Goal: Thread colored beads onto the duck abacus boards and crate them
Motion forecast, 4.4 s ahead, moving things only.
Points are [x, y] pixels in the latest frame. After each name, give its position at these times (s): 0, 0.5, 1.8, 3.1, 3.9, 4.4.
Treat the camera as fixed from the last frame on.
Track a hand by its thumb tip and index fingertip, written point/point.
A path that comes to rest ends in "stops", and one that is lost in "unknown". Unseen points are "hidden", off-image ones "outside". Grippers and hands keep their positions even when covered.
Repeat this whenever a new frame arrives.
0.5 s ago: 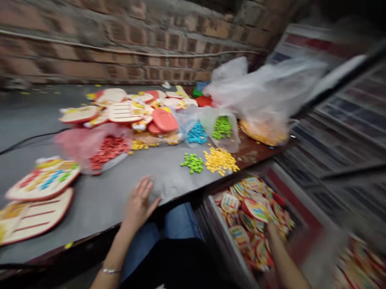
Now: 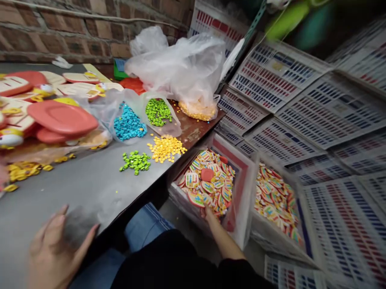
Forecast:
empty duck abacus board with red back: [62, 117] [62, 117] [86, 206] [80, 213] [84, 212] [83, 215]

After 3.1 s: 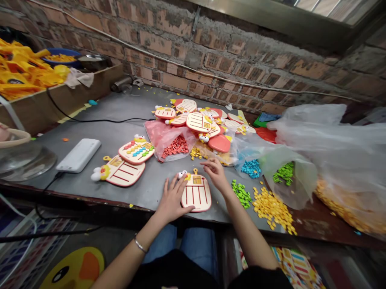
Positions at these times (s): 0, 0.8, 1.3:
right hand: [204, 166]/[199, 164] [204, 180]/[201, 182] [198, 186]/[195, 182]

